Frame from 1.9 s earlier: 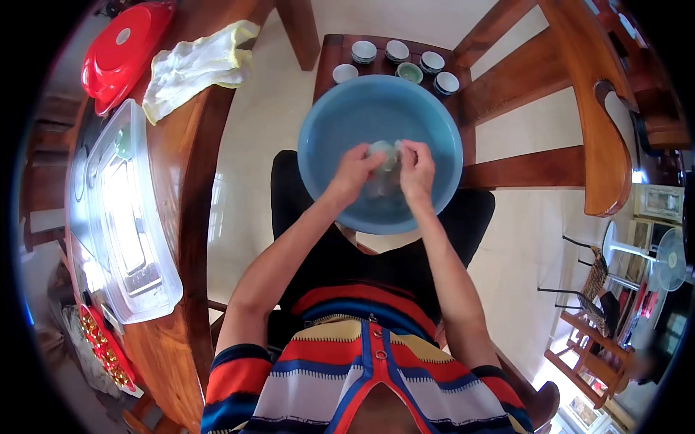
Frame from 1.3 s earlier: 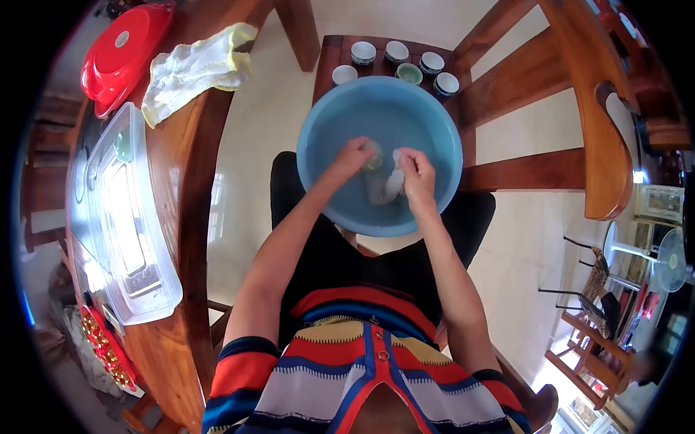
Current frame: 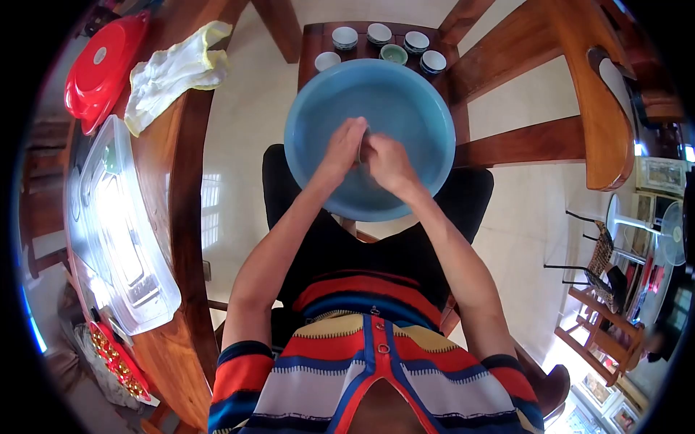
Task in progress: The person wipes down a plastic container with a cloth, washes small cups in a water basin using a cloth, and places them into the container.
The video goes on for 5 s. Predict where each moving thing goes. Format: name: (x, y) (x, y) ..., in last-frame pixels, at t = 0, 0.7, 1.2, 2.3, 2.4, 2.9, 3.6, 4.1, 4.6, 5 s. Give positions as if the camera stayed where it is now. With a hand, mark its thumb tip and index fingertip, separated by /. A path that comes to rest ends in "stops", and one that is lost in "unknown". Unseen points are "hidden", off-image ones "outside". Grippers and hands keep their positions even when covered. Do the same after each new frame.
small pale green cup: (362, 146) (351, 133) (365, 135) (330, 148) (327, 150) (339, 147) (357, 143) (357, 150) (387, 141) (386, 147)
white cloth with yellow trim: (175, 74) (175, 74) (175, 74) (292, 114) (337, 118) (361, 132) (359, 157) (372, 150) (404, 153) (366, 128)
small grey-white wet washcloth: hidden (381, 174) (370, 170) (418, 132) stops
left hand: (362, 118)/(368, 130) (333, 108)/(357, 117) (373, 131)/(370, 122) (296, 125)/(321, 116) (307, 115)/(334, 110) (358, 117)/(368, 114) (348, 123)/(364, 127) (350, 122)/(373, 129) (383, 157)/(384, 146) (381, 150)/(389, 143)
right hand: (368, 152)/(364, 146) (388, 151)/(387, 145) (375, 158)/(367, 151) (269, 80)/(275, 72) (339, 89)/(339, 80) (363, 160)/(373, 136) (372, 182)/(366, 164) (375, 172)/(374, 151) (414, 128)/(400, 120) (363, 156)/(378, 128)

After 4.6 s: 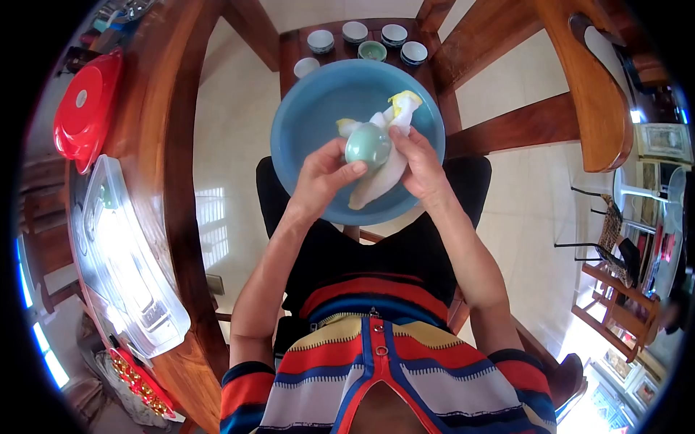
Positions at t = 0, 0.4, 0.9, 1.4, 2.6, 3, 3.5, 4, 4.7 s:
small pale green cup: (367, 145) (366, 152) (365, 161) hidden (340, 154) (348, 147) (344, 148) (355, 184) (347, 144)
white cloth with yellow trim: (391, 152) (345, 134) (379, 151) (348, 130) (343, 182) (336, 179) (363, 172) (353, 145) (387, 112)
left hand: (364, 162)/(365, 151) (361, 155)/(369, 147) (364, 167)/(370, 161) (335, 135)/(347, 127) (326, 126)/(357, 134) (331, 130)/(354, 139) (325, 122)/(355, 127) (358, 145)/(361, 128) (351, 151)/(340, 129)
right hand: (395, 126)/(381, 119) (341, 165)/(355, 134) (372, 112)/(356, 127) (336, 153)/(348, 126) (369, 194)/(358, 176) (356, 193)/(342, 173) (359, 197)/(353, 154) (368, 164)/(363, 141) (361, 136)/(363, 115)

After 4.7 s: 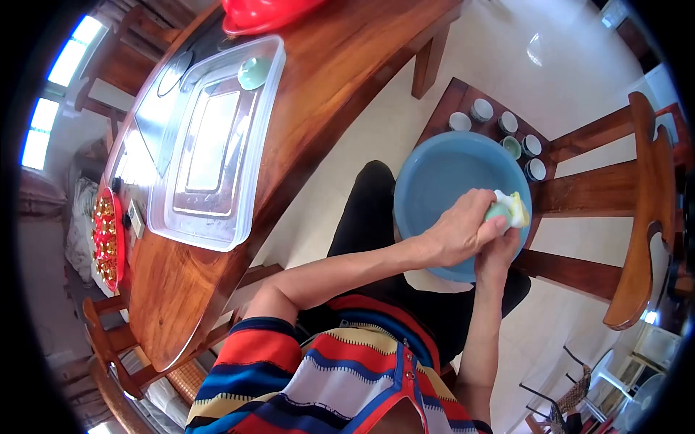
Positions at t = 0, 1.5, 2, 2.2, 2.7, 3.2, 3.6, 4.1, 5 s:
small pale green cup: (497, 215) (493, 225) (498, 234) (498, 223) (505, 225) (500, 223) (497, 216) (492, 229) (494, 205)
white cloth with yellow trim: (513, 207) (521, 244) (501, 255) (520, 238) (508, 253) (509, 254) (488, 229) (526, 239) (476, 226)
left hand: (503, 223)/(494, 200) (501, 225)/(492, 219) (497, 225)/(492, 236) (496, 219)/(491, 226) (498, 210)/(507, 222) (488, 197)/(501, 220) (495, 217)/(499, 207) (494, 203)/(501, 210) (487, 193)/(496, 196)
right hand: (494, 212)/(500, 199) (514, 253)/(523, 224) (528, 228)/(513, 215) (531, 237)/(518, 218) (536, 228)/(518, 212) (528, 236)/(520, 218) (478, 248)/(493, 234) (520, 240)/(530, 222) (477, 241)/(484, 223)

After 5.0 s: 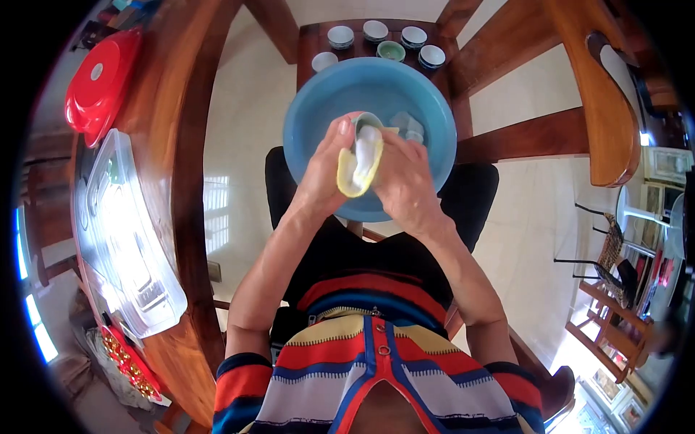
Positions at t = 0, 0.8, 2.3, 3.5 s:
small pale green cup: (367, 126) (368, 134) (105, 192) hidden
white cloth with yellow trim: (361, 161) (371, 179) (319, 168) (161, 121)
left hand: (345, 120)/(367, 114) (337, 121)/(367, 116) (111, 191)/(97, 185) (120, 99)/(124, 85)
right hand: (374, 173)/(365, 152) (381, 192)/(371, 163) (314, 142)/(311, 121) (237, 144)/(233, 133)

